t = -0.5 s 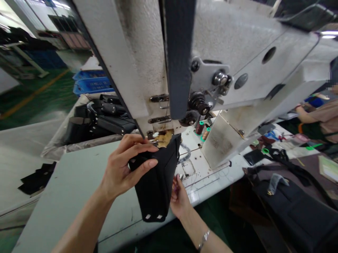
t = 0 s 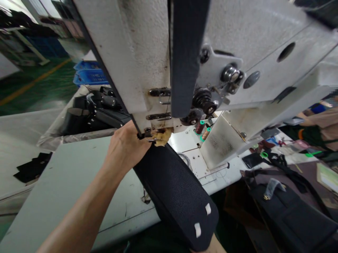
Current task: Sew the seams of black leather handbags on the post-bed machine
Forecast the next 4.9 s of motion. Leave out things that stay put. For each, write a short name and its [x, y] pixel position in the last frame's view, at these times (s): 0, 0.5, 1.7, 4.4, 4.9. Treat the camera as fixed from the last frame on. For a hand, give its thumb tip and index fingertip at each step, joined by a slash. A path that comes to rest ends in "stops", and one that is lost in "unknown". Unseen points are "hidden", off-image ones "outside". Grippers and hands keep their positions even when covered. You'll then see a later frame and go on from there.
black leather handbag: [150, 183] [148, 187] [159, 179] [157, 170] [159, 158]
purple thread snips: hidden [203, 201] [185, 140] hidden hidden

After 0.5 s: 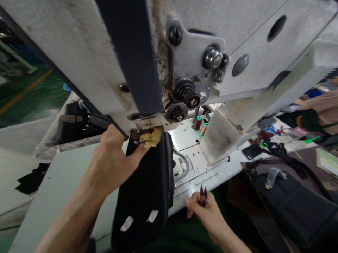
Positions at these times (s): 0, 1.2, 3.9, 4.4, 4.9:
black leather handbag: [144, 190] [155, 180] [152, 172] [154, 159] [157, 156]
purple thread snips: [203, 197] [180, 138] hidden hidden hidden
left hand: [153, 143]/[148, 130] [166, 164]/[154, 143] [168, 169]/[152, 144] [166, 158]/[151, 140] [164, 154]/[152, 137]
right hand: [184, 195]/[188, 209] [164, 146]/[167, 145] unknown

